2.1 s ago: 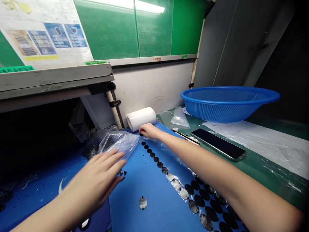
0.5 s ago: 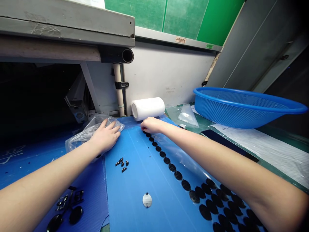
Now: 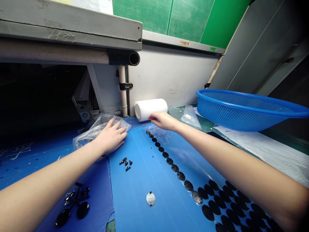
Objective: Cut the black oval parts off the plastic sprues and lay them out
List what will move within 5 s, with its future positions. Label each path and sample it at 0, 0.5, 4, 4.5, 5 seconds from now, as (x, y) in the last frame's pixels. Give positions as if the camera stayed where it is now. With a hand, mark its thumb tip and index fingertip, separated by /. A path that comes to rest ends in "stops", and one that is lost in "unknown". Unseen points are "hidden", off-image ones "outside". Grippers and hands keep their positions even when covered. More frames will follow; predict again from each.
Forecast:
clear plastic bag: (100, 133) (100, 132) (106, 138) stops
right hand: (149, 124)/(148, 122) outside (145, 129)/(145, 127) (144, 129)/(144, 127) (146, 124)/(145, 123)

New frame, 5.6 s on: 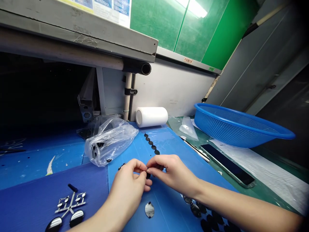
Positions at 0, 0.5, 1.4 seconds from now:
black oval plastic part: (148, 174) (147, 128) (144, 131)
left hand: (144, 172)/(147, 171) (139, 177)/(140, 172) (134, 177)/(136, 174)
right hand: (151, 172)/(147, 173) (147, 127)/(147, 125) (145, 130)/(145, 128)

